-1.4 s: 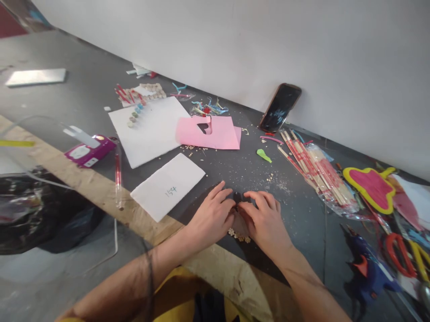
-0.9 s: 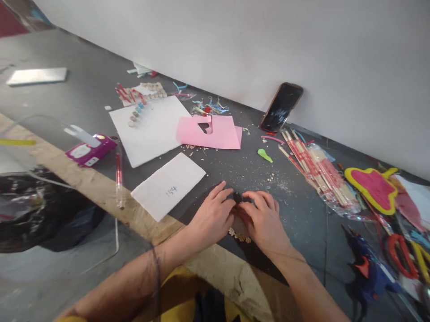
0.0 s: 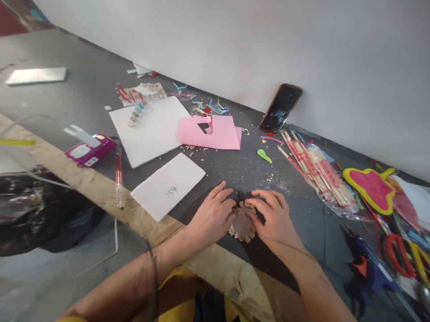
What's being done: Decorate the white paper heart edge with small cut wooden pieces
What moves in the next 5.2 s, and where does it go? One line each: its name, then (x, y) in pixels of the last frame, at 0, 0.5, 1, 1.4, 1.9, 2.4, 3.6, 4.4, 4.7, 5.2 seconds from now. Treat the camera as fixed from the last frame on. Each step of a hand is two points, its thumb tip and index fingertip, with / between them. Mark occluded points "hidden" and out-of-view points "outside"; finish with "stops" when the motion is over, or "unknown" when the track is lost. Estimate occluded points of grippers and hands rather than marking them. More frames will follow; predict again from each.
left hand: (234, 210)/(236, 209) (237, 210)/(237, 207) (236, 209)/(237, 208) (235, 209)/(236, 207) (236, 210)/(236, 207) (235, 210)/(236, 209) (235, 210)/(236, 211) (233, 209)/(235, 203) (199, 222)/(209, 217) (191, 228)/(203, 225)

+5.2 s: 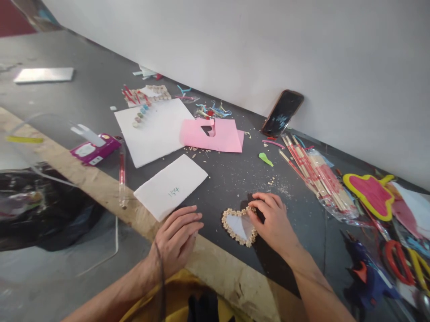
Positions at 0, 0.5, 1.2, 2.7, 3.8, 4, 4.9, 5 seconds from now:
right hand: (251, 209)/(248, 207) (251, 212)/(249, 209) (258, 212)/(257, 208) (258, 209)/(255, 209) (256, 212)/(254, 211) (256, 212)/(255, 208) (250, 210)/(247, 207) (250, 209)/(247, 206)

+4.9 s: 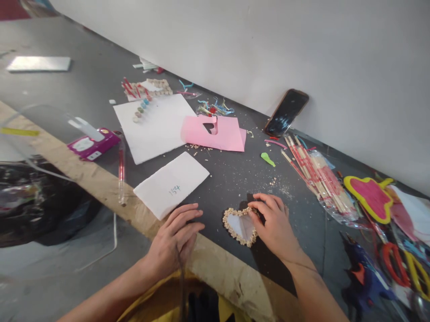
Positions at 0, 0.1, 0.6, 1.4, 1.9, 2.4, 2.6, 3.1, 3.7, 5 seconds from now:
left hand: (194, 229)/(204, 227) (193, 229)/(204, 227) (193, 227)/(205, 227) (193, 227)/(205, 227) (192, 228)/(204, 227) (193, 228)/(204, 227) (192, 228)/(204, 227) (194, 229)/(204, 228) (233, 200)/(250, 202) (252, 223)/(255, 210)
right hand: (252, 210)/(249, 207) (251, 210)/(249, 206) (251, 210)/(248, 206) (255, 213)/(255, 208) (257, 212)/(255, 210) (266, 212)/(262, 206) (272, 224)/(266, 215) (269, 230)/(263, 216) (270, 241)/(271, 225) (253, 234)/(261, 217)

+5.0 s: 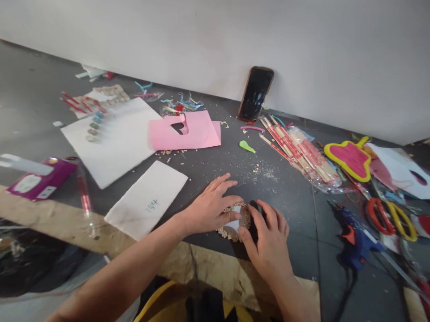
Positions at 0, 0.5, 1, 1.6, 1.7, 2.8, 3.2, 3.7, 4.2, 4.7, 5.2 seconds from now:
left hand: (239, 217)/(241, 201) (239, 218)/(241, 201) (240, 219)/(241, 201) (237, 214)/(242, 200) (238, 214)/(241, 201) (237, 214)/(240, 202) (237, 214)/(240, 201) (237, 214)/(240, 201) (237, 214)/(240, 202) (223, 196)/(240, 193) (210, 203)/(224, 191)
right hand: (244, 226)/(249, 207) (249, 229)/(249, 215) (251, 230)/(251, 215) (253, 241)/(249, 222) (251, 240)/(249, 221) (256, 252)/(248, 237) (255, 252)/(248, 235) (254, 252)/(247, 238) (254, 251)/(248, 234) (267, 249)/(260, 235) (286, 257)/(276, 261)

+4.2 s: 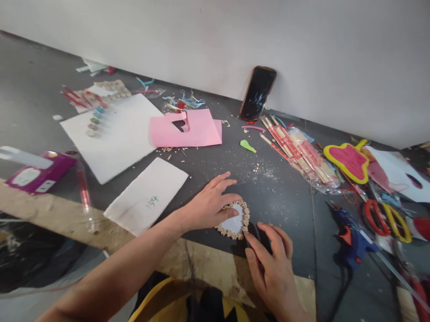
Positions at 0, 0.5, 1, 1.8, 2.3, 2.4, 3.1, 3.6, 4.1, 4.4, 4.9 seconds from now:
left hand: (236, 212)/(240, 200) (223, 195)/(240, 192) (210, 200)/(224, 189) (212, 205)/(227, 204) (206, 215)/(215, 206) (205, 220)/(213, 210) (207, 222)/(214, 211) stops
right hand: (252, 249)/(247, 233) (266, 247)/(259, 233) (284, 255)/(274, 259) (278, 266)/(270, 261) (250, 228)/(241, 213) (245, 223)/(236, 209) (242, 218)/(234, 206) stops

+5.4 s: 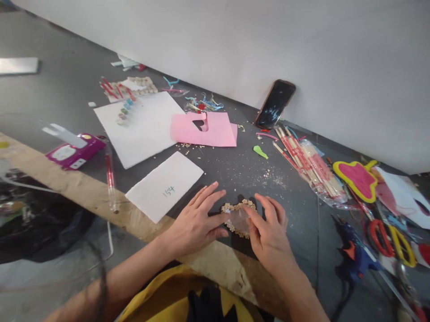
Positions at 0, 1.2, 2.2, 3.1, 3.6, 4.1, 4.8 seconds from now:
left hand: (225, 229)/(230, 217) (229, 207)/(233, 205) (225, 202)/(229, 203) (224, 201)/(228, 204) (225, 201)/(229, 204) (225, 201)/(229, 202) (211, 217)/(219, 215)
right hand: (252, 219)/(244, 207) (245, 224)/(238, 211) (239, 226)/(232, 211) (236, 224)/(232, 209) (239, 224)/(234, 209) (240, 224)/(234, 208) (255, 223)/(246, 208)

